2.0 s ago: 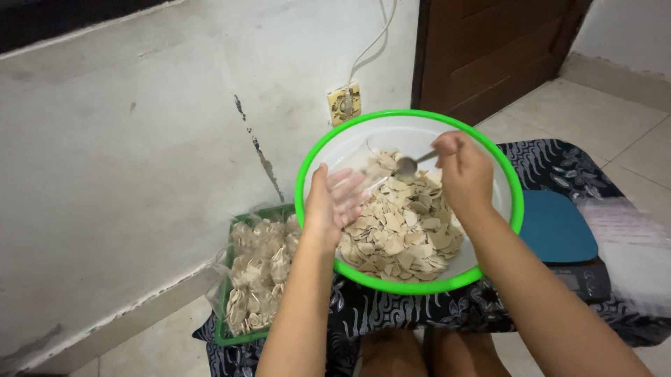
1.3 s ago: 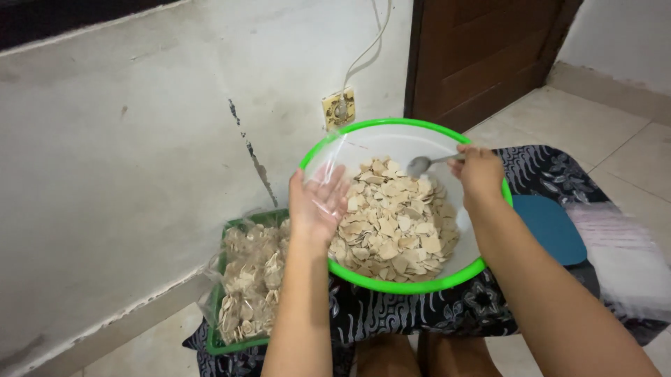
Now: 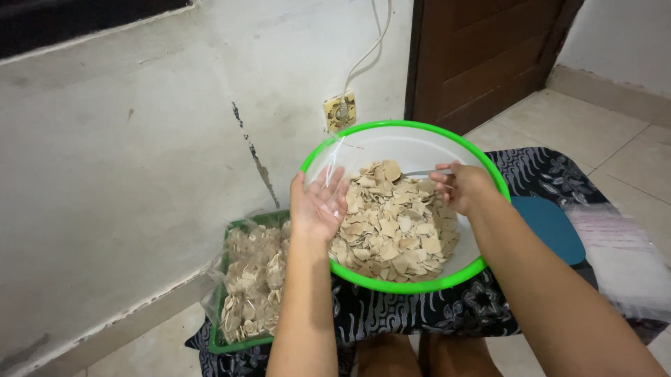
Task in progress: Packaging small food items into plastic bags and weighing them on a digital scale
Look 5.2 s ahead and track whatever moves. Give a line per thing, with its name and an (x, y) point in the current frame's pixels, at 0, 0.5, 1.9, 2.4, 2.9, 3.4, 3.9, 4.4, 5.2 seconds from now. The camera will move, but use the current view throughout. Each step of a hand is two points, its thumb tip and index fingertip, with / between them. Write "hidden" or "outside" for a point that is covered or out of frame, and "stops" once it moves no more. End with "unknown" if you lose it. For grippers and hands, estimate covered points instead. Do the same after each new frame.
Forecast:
metal spoon: (415, 174) (413, 170) (416, 164) (408, 176) (408, 180) (411, 178) (415, 172) (408, 141) (411, 164)
right hand: (455, 164)/(437, 168) (458, 162)/(438, 165) (462, 141)/(444, 149) (438, 156)/(425, 162) (444, 167)/(427, 171) (455, 165)/(435, 170) (470, 154)/(448, 159) (476, 129)/(451, 136) (455, 143)/(437, 152)

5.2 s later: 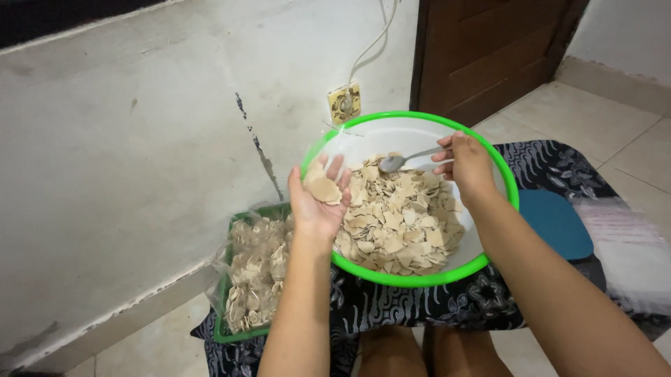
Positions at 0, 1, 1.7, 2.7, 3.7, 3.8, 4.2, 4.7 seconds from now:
metal spoon: (415, 156) (401, 171) (415, 156) (407, 134) (426, 164) (424, 170) (409, 191) (410, 172)
left hand: (293, 168)/(325, 157) (292, 167)/(322, 158) (297, 165)/(322, 160) (305, 165)/(329, 164) (299, 164)/(314, 158) (304, 164)/(314, 160) (308, 163)/(316, 156) (313, 165)/(317, 156)
right hand: (461, 135)/(442, 144) (431, 158)/(414, 162) (463, 144)/(441, 146) (464, 128)/(443, 128) (460, 131)/(442, 148) (458, 134)/(439, 153) (447, 152)/(430, 168) (453, 143)/(435, 152)

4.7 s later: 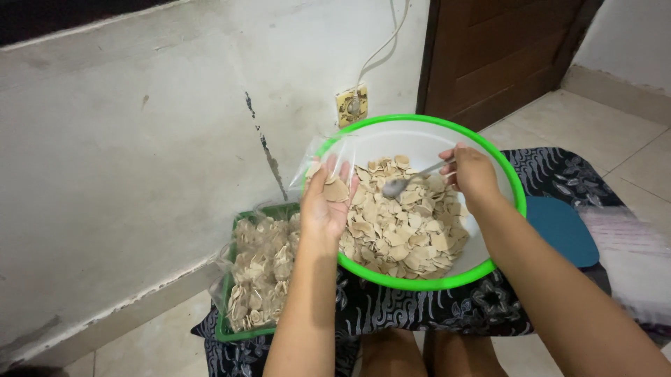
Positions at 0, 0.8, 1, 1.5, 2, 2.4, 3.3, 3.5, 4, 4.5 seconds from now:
metal spoon: (417, 175) (438, 158) (428, 164) (410, 170) (419, 158) (416, 137) (424, 147) (410, 146) (395, 163) (396, 158)
small clear plastic bag for chips: (327, 172) (328, 169) (328, 169) (329, 170) (337, 176) (345, 177) (325, 167) stops
left hand: (321, 166)/(325, 157) (289, 171)/(318, 158) (289, 174)/(319, 158) (290, 171)/(319, 159) (299, 170)/(325, 162) (310, 165)/(337, 165) (290, 167)/(323, 153) stops
right hand: (461, 147)/(443, 156) (463, 147)/(449, 149) (457, 159)/(445, 157) (445, 166)/(430, 165) (477, 145)/(454, 146) (474, 129)/(452, 131) (457, 125)/(441, 128) (434, 121)/(421, 126) (426, 146)/(414, 150) (436, 143)/(418, 146)

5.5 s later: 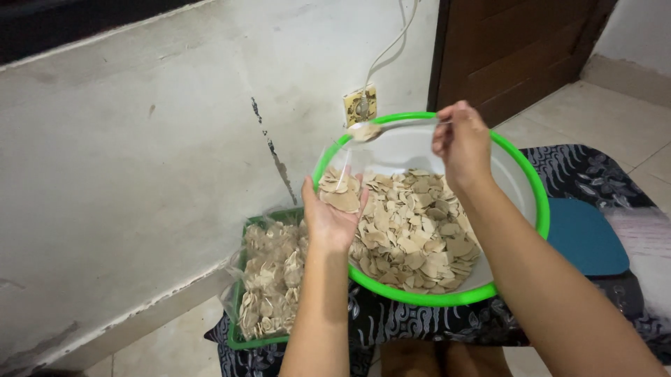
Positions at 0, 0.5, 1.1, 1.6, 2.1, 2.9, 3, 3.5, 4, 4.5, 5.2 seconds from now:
metal spoon: (403, 125) (414, 142) (406, 170) (403, 164) (417, 125) (412, 115) (412, 123) (422, 156) (401, 168) (397, 173) (391, 174)
small clear plastic bag for chips: (342, 178) (332, 176) (332, 177) (334, 178) (337, 178) (328, 174) (321, 175) stops
left hand: (304, 178)/(336, 169) (291, 183)/(323, 162) (293, 182)/(322, 163) (294, 182)/(323, 164) (297, 181)/(330, 167) (293, 183)/(325, 165) (288, 184)/(318, 164) (299, 174)/(311, 163) (309, 173)/(316, 169) (305, 172)/(311, 170) (302, 167)/(312, 162)
right hand: (465, 104)/(443, 114) (461, 117)/(440, 127) (442, 150)/(425, 158) (444, 147)/(426, 153) (487, 108)/(458, 115) (483, 99)/(452, 107) (475, 103)/(448, 113) (448, 128)/(436, 139) (437, 149)/(420, 158) (427, 153)/(412, 162) (423, 155)/(410, 164)

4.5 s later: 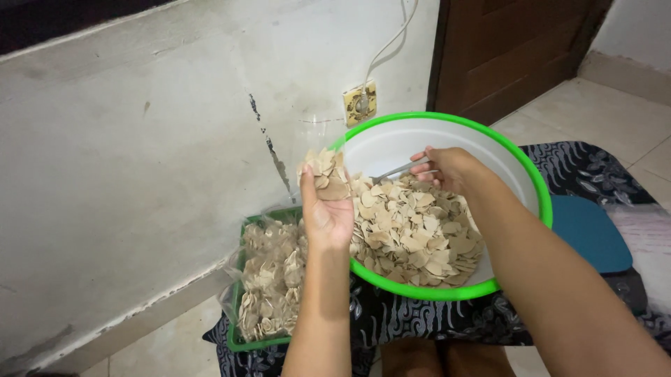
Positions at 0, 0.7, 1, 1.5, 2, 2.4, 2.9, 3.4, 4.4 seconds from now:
metal spoon: (398, 170) (392, 170) (395, 168) (402, 154) (403, 152) (407, 144) (410, 147) (424, 123) (416, 105)
small clear plastic bag for chips: (324, 164) (325, 165) (325, 166) (330, 167) (330, 167) (331, 167) (333, 168) (339, 171) (320, 167)
left hand: (308, 167)/(313, 166) (305, 162)/(315, 158) (302, 164)/(314, 156) (299, 165)/(317, 153) (299, 167)/(317, 154) (301, 167)/(320, 153) (303, 168)/(322, 155) (308, 168)/(331, 157) (290, 175)/(315, 156)
right hand: (428, 149)/(413, 158) (424, 151)/(411, 160) (427, 148)/(412, 158) (447, 134)/(426, 141) (451, 131)/(429, 138) (463, 124)/(438, 133) (467, 129)/(443, 136) (491, 103)/(464, 113) (501, 84)/(467, 96)

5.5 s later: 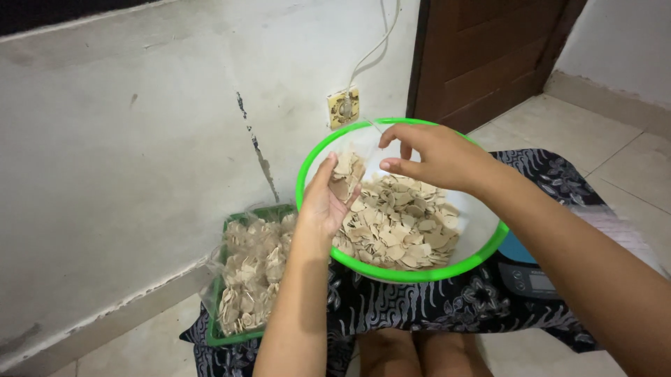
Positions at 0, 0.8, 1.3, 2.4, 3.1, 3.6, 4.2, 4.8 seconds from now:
small clear plastic bag for chips: (349, 169) (390, 188) (544, 177) (533, 225) (534, 232) (540, 237) stops
left hand: (334, 153)/(339, 161) (359, 167)/(352, 171) (380, 202)/(380, 197) (384, 207)/(389, 206) stops
right hand: (389, 164)/(379, 142) (415, 162)/(413, 163) (587, 136)/(593, 143) (554, 258)/(551, 237) (569, 282)/(567, 259) (604, 294)/(595, 276) (589, 287)/(584, 269) (579, 267)/(577, 265)

